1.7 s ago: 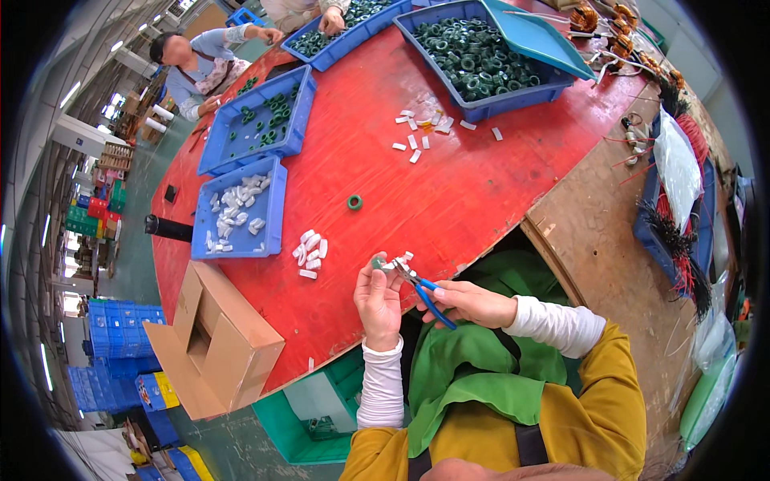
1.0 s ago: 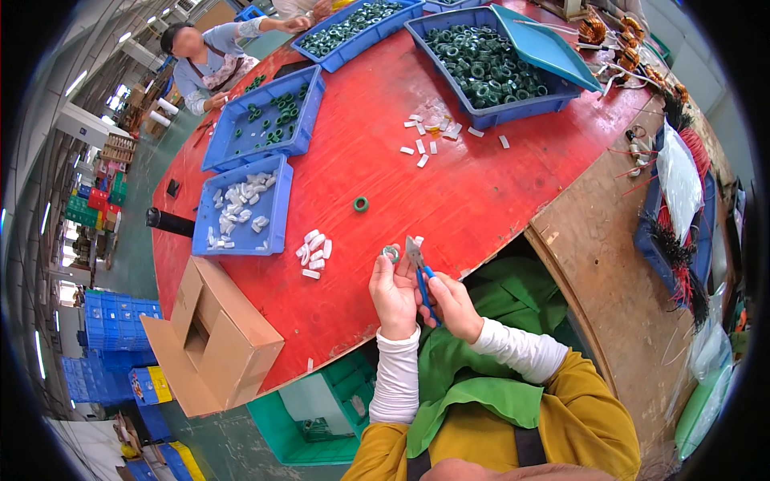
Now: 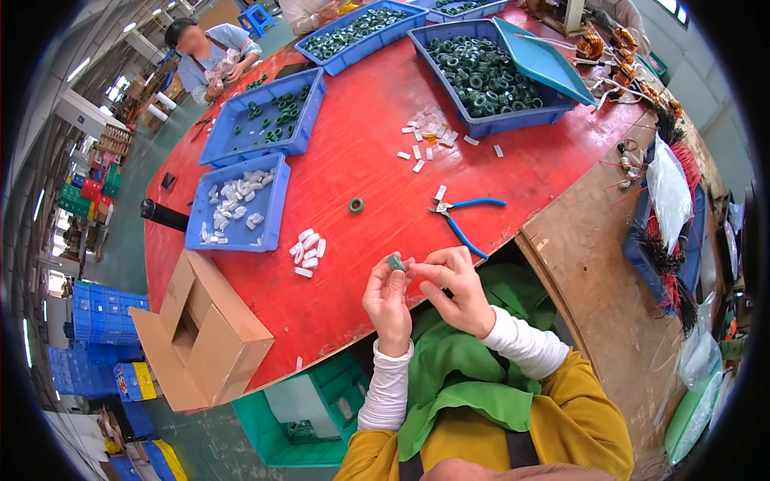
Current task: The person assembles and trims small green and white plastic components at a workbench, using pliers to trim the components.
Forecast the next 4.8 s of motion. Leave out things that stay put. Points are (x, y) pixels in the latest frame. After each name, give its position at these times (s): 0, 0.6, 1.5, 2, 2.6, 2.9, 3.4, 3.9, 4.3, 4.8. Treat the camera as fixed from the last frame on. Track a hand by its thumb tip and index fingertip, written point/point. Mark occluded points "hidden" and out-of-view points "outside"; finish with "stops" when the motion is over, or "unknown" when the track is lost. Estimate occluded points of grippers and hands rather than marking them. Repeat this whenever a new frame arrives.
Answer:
small green ring: (395, 262) (403, 271) (486, 104) hidden hidden hidden hidden hidden hidden hidden
small white tape spool: (440, 192) (440, 192) (440, 192) (443, 192) (446, 192) (440, 207) (427, 268) (422, 277) hidden hidden
left hand: (398, 271)/(396, 257) (408, 278)/(399, 265) (405, 268)/(417, 272) (482, 258)/(479, 245) (485, 260)/(480, 242) (457, 249)/(458, 239) (405, 260)/(420, 269) (413, 272)/(417, 279) (413, 286)/(419, 293) (401, 281)/(397, 285)
right hand: (429, 285)/(419, 266) (417, 285)/(410, 276) (485, 111)/(485, 101) (447, 201)/(444, 195) (453, 193)/(452, 187) (446, 215)/(448, 211) (439, 270)/(434, 263) (435, 284)/(441, 275) (424, 299)/(438, 282) (409, 290)/(407, 281)

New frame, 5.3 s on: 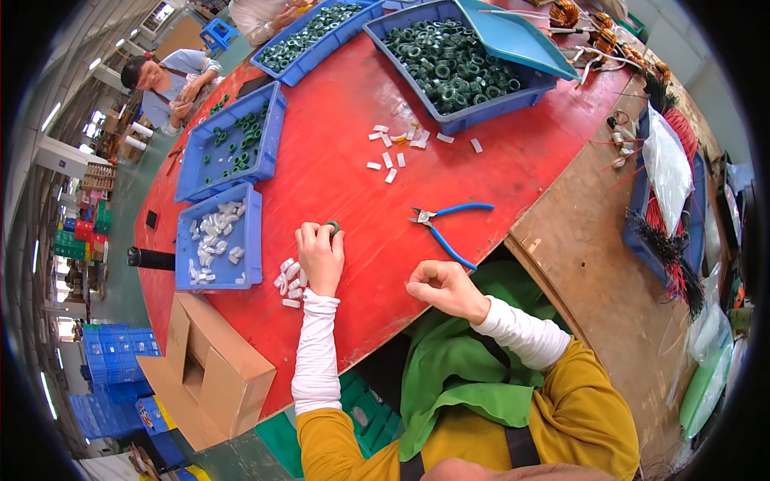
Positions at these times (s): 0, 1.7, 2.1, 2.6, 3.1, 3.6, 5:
small green ring: (332, 227) (419, 341) (411, 346) (408, 351) (403, 351) (404, 351) (401, 317)
small white tape spool: hidden hidden (435, 326) (430, 325) (423, 329) (416, 333) hidden
left hand: (343, 234)/(335, 233) (426, 341)/(427, 329) (408, 343)/(411, 334) (401, 348)/(405, 337) (394, 351)/(400, 338) (394, 351)/(400, 338) (389, 321)/(392, 312)
right hand: (414, 286)/(417, 287) (445, 342)/(438, 336) (446, 329)/(439, 324) (437, 326)/(430, 323) (426, 346)/(414, 334) (430, 333)/(421, 328) (415, 341)/(413, 336)

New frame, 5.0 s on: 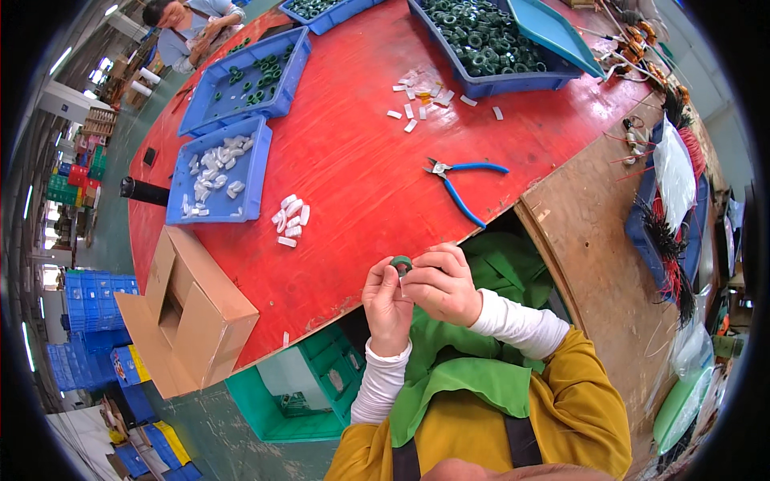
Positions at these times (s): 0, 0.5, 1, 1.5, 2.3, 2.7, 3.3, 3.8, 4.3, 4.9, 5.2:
small green ring: (402, 266) (407, 267) (416, 278) (413, 276) (411, 272) (415, 269) (422, 280) (419, 278) (414, 267) (420, 273) (422, 276)
small white tape spool: hidden (421, 250) (419, 257) (415, 283) (419, 286) (425, 271) (422, 277) (420, 283) (417, 281) (426, 256) (428, 256)
left hand: (388, 270)/(393, 261) (395, 270)/(400, 260) (405, 281)/(411, 270) (400, 280)/(403, 269) (405, 275)/(409, 263) (406, 272)/(408, 262) (413, 282)/(416, 271) (409, 277)/(413, 267) (403, 272)/(406, 263) (408, 275)/(413, 264) (410, 279)/(416, 266)
right hand: (414, 293)/(413, 286) (425, 256)/(431, 250) (423, 262)/(427, 257) (424, 280)/(415, 266) (431, 285)/(431, 279) (432, 271)/(435, 267) (428, 265)/(429, 261) (429, 277)/(428, 273) (428, 291)/(431, 284) (433, 261)/(440, 253) (428, 258)/(430, 258)

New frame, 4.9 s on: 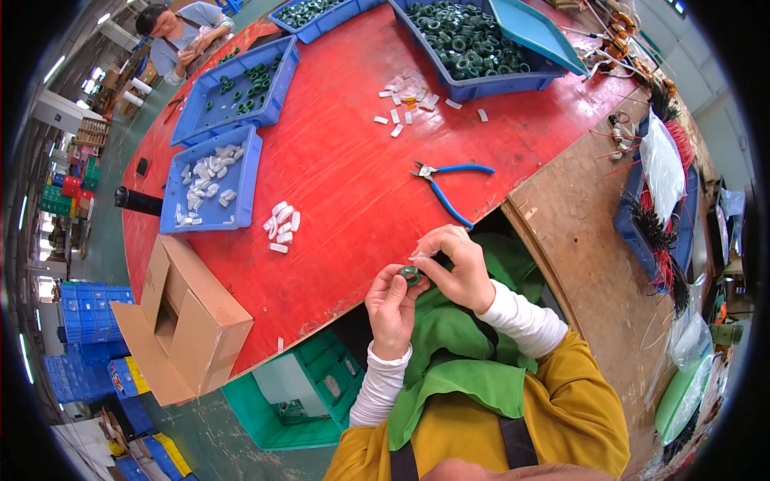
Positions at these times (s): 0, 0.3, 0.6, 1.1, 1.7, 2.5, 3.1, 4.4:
small green ring: (410, 274) (412, 277) (411, 276) (413, 279) (400, 283) (404, 281) (394, 276) (396, 275)
small white tape spool: (415, 257) (417, 258) (412, 281) (414, 289) (408, 294) (401, 323) (401, 307) (415, 282)
left hand: (399, 277)/(403, 266) (401, 281)/(406, 267) (400, 279)/(404, 267) (403, 284)/(410, 269) (396, 292)/(394, 280) (395, 288)/(394, 276) (385, 283)/(387, 271) (386, 282)/(386, 268)
right hand: (422, 262)/(429, 253) (418, 259)/(420, 259) (422, 268)/(414, 263) (425, 281)/(429, 274) (419, 298)/(424, 288) (418, 320)/(413, 314) (413, 306)/(408, 303) (413, 284)/(418, 277)

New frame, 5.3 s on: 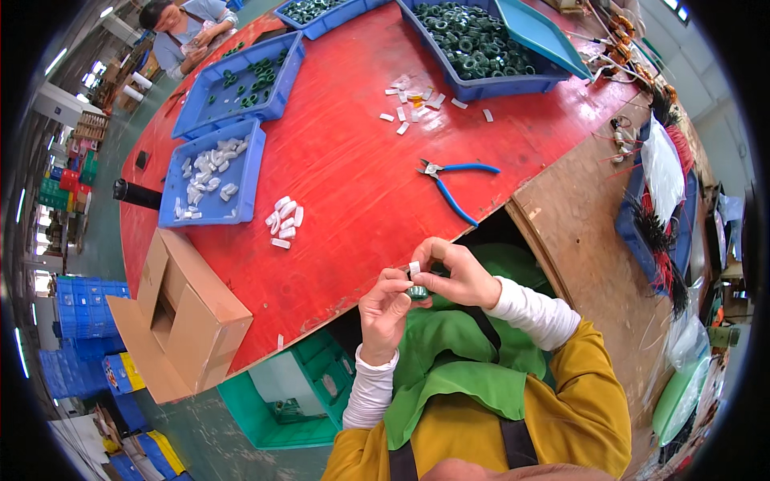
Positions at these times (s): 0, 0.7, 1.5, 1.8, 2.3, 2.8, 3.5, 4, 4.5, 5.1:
small green ring: (417, 291) (412, 279) (409, 269) (419, 275) (424, 289) (428, 294) (428, 292) (419, 286) (415, 284) (418, 274)
small white tape spool: (414, 268) (412, 292) (424, 291) (439, 276) (428, 258) (427, 268) (425, 281) (422, 293) (426, 284) (434, 300)
left hand: (408, 297)/(412, 284) (401, 285)/(407, 273) (398, 273)/(402, 263) (406, 278)/(410, 267) (416, 291)/(421, 280) (421, 297)/(427, 287) (420, 294)/(427, 283) (411, 289)/(417, 275) (412, 288)/(416, 273) (405, 278)/(408, 269)
right hand: (418, 279)/(419, 268) (427, 282)/(424, 266) (433, 293)/(435, 292) (442, 277)/(448, 271) (432, 258)/(435, 254) (430, 277)/(435, 272) (431, 276)/(429, 273) (430, 288)/(428, 277) (429, 293)/(433, 276) (435, 298)/(445, 298)

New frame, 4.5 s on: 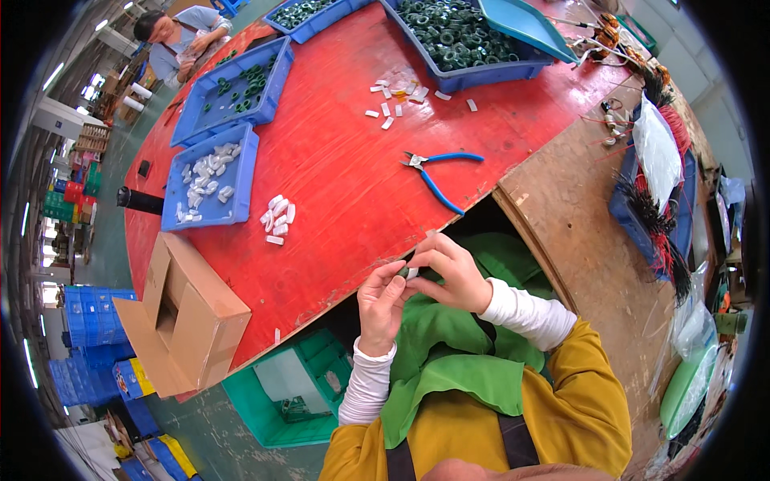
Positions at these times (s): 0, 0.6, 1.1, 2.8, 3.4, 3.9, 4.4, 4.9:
small green ring: (403, 274) (405, 264) (415, 272) (416, 275) (418, 271) (413, 265) (420, 270) (423, 280)
small white tape spool: (413, 273) (420, 289) (427, 251) (417, 281) (417, 276) (418, 280) hidden hidden
left hand: (400, 278)/(403, 263) (393, 268)/(396, 259) (404, 275)/(407, 264) (404, 278)/(408, 271) (406, 274)/(412, 262) (403, 269)/(406, 258) (411, 273)/(414, 263) (416, 282)/(421, 272)
right hand: (417, 282)/(418, 265) (422, 287)/(429, 286) (430, 257)/(437, 249) (431, 275)/(420, 262) (433, 276)/(431, 261) (434, 288)/(434, 282) (435, 265)/(439, 259) (429, 267)/(434, 261)

